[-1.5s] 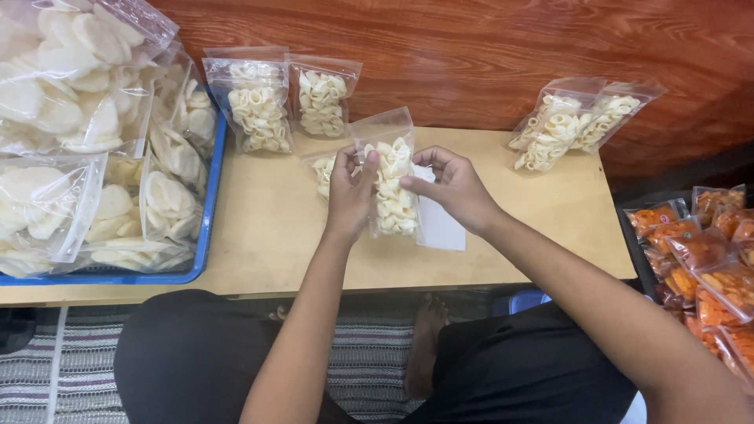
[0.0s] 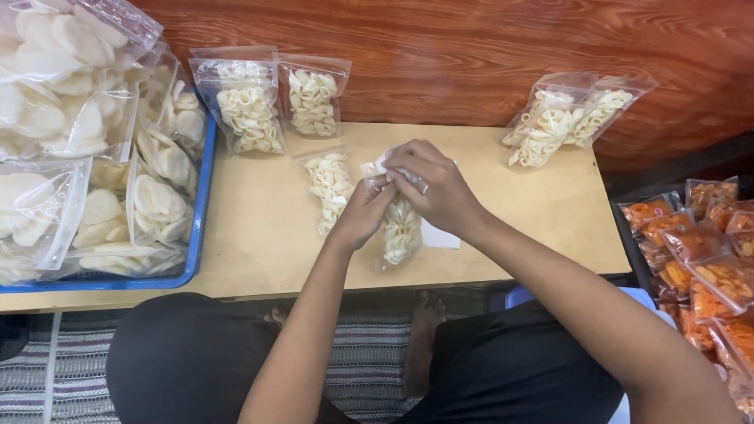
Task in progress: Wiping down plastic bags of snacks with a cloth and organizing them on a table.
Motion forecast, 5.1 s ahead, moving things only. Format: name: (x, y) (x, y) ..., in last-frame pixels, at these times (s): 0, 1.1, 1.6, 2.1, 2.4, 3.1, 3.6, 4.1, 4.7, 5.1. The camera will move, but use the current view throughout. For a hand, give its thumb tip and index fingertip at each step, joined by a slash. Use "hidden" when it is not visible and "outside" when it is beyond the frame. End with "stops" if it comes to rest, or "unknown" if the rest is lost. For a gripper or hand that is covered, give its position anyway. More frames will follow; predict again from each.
clear zip bag of ring snacks: (398, 221) (397, 226) (390, 221) (390, 224) (389, 219) (386, 198) (383, 207) (376, 200) (359, 186) (370, 196)
small white wiping cloth: (384, 163) (403, 182) (420, 178) (394, 174) (377, 184) (365, 216) (408, 208) (409, 210) (402, 207) (386, 196)
left hand: (396, 183)/(411, 185) (412, 213)/(414, 190) (407, 199)/(404, 175) (352, 152)/(392, 169) (360, 154)/(390, 162) (383, 166)/(371, 157) (376, 172)/(367, 164) (367, 164)/(375, 139) (340, 155)/(348, 129) (361, 154)/(358, 139)
right hand: (390, 174)/(383, 170) (394, 184)/(391, 184) (407, 175)/(401, 173) (398, 181)/(391, 179) (385, 201)/(381, 201) (380, 228)/(376, 233) (394, 207)/(387, 206) (391, 205)/(383, 204) (388, 210)/(381, 212) (386, 206)/(375, 207)

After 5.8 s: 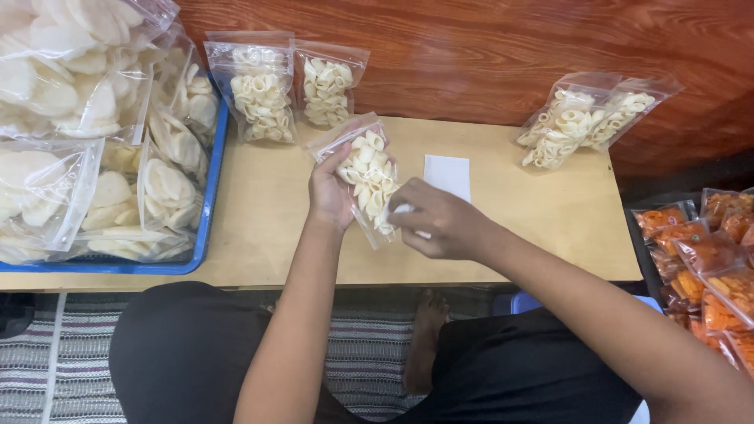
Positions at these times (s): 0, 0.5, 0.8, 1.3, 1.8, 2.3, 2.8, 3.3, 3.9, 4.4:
clear zip bag of ring snacks: (368, 179) (386, 198) (363, 176) (386, 186) (394, 153) (393, 157) (384, 157) (380, 157) (373, 158) (371, 157)
small white wiping cloth: (408, 217) (419, 191) (423, 212) (427, 202) (433, 181) (434, 181) (441, 171) (409, 188) (385, 212) (409, 192)
left hand: (349, 144)/(357, 122) (374, 151)/(381, 137) (335, 139)/(355, 126) (389, 167)/(378, 139) (416, 189)/(396, 156) (407, 185)/(396, 158) (402, 162)/(395, 150) (380, 147)/(386, 147) (370, 142)/(378, 147) (368, 140)/(378, 147)
right hand: (400, 219)/(393, 225) (409, 190)/(396, 192) (411, 211)/(402, 217) (415, 170)/(405, 186) (405, 199)/(404, 178) (409, 196)/(406, 183) (445, 165)/(435, 150) (411, 207)/(402, 201) (403, 224)/(393, 228) (419, 202)/(409, 204)

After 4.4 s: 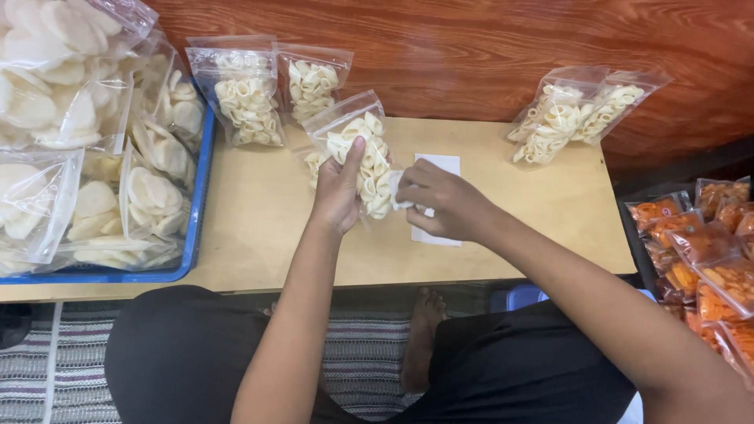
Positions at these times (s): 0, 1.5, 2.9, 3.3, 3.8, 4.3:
clear zip bag of ring snacks: (362, 158) (428, 136) (438, 161) (485, 165) (598, 149) (615, 140)
small white wiping cloth: (401, 192) (451, 180) (484, 174) (539, 170) (627, 189) (618, 184)
left hand: (358, 142)/(369, 148) (432, 197)/(419, 135) (413, 170)/(425, 147) (447, 149)/(497, 149) (587, 190)/(575, 168) (591, 206)/(595, 170)
right hand: (411, 201)/(401, 204) (431, 176)/(436, 173) (485, 118)/(471, 141) (514, 136)/(512, 124) (600, 165)/(607, 146) (609, 158)/(617, 145)

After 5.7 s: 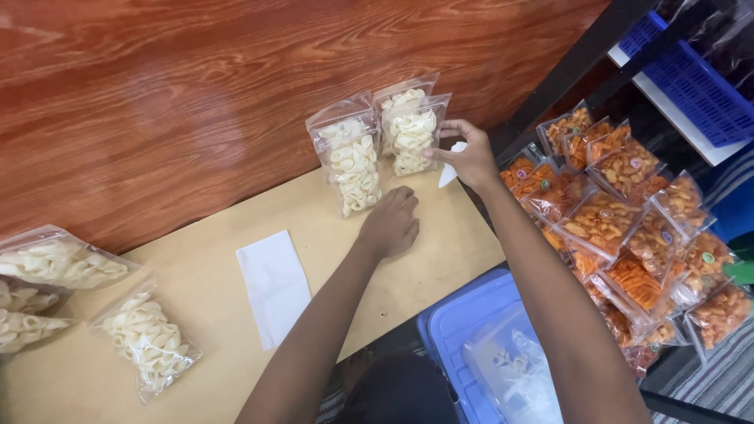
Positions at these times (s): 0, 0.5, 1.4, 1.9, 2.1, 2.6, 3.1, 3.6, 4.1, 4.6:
small white wiping cloth: (450, 168) (432, 179) (399, 200) (403, 182) (400, 179) (281, 208) (181, 243) (178, 231) (210, 238) (189, 213)
clear zip bag of ring snacks: (59, 261) (59, 261) (59, 261) (59, 261) (59, 261) (59, 261) (37, 259) (34, 263) (24, 307) (78, 305)
clear zip bag of ring snacks: (355, 171) (353, 162) (359, 153) (358, 157) stops
left hand: (416, 222)/(414, 205) (410, 227)/(413, 217) (359, 198)/(344, 195) (366, 204)/(341, 201) (357, 205)/(334, 208) (222, 223)/(209, 224) (86, 289)/(72, 274) (94, 287)/(89, 302) (100, 255)/(77, 217) (149, 259)/(122, 219)
right hand: (422, 155)/(437, 127) (347, 186)/(388, 163) (358, 179)/(381, 152) (363, 185)/(387, 148) (369, 175)/(387, 167) (258, 219)/(267, 215) (125, 222)/(141, 210) (121, 199)/(118, 199) (145, 200)/(148, 198) (198, 202)/(193, 182)

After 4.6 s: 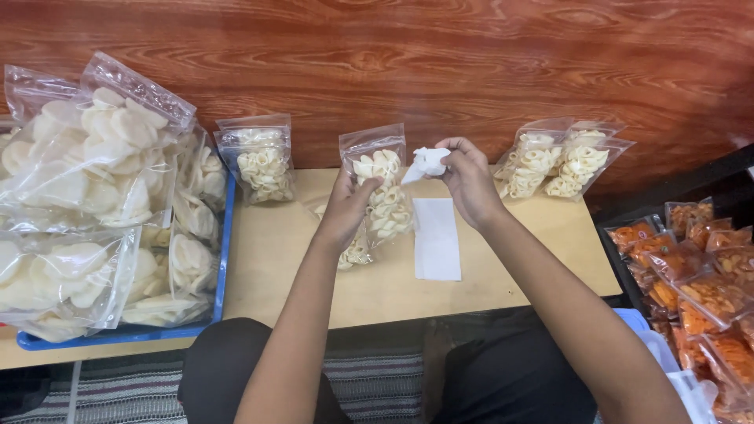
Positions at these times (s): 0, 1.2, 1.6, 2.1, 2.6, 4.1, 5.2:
small white wiping cloth: (425, 164) (429, 171) (427, 172) (423, 180) (425, 179) (423, 182) (411, 185)
clear zip bag of ring snacks: (379, 188) (399, 208) (402, 210) (401, 212) (402, 211) (399, 215) (400, 223)
left hand: (380, 186)/(366, 154) (402, 213)/(410, 183) (403, 214)/(409, 184) (400, 214)/(407, 183) (401, 213)/(408, 182) (395, 220)/(400, 191) (403, 222)/(409, 191)
right hand: (439, 158)/(436, 145) (426, 179)/(430, 170) (426, 183)/(430, 174) (420, 189)/(425, 180) (424, 189)/(428, 181) (423, 188)/(425, 181) (415, 194)/(414, 184)

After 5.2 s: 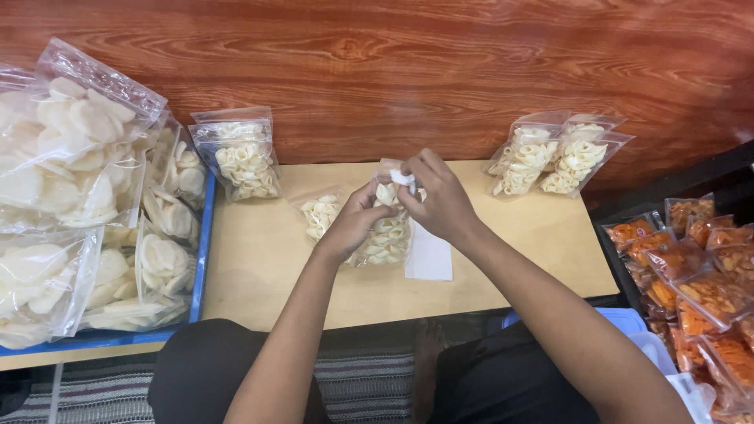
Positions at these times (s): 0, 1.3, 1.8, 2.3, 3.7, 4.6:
small white wiping cloth: (402, 178) (385, 179) (389, 172) (389, 174) (370, 215) (400, 207)
clear zip bag of ring snacks: (388, 219) (388, 224) (387, 219) (390, 222) (372, 186) (383, 204)
left hand: (394, 217)/(400, 184) (398, 219)/(405, 191) (394, 212)/(401, 181) (385, 186)/(395, 168) (342, 158)/(360, 153) (355, 167)/(373, 164)
right hand: (406, 187)/(405, 177) (396, 190)/(389, 182) (399, 184)/(392, 179) (397, 183)/(393, 177) (374, 234)/(368, 240) (396, 206)/(392, 202)

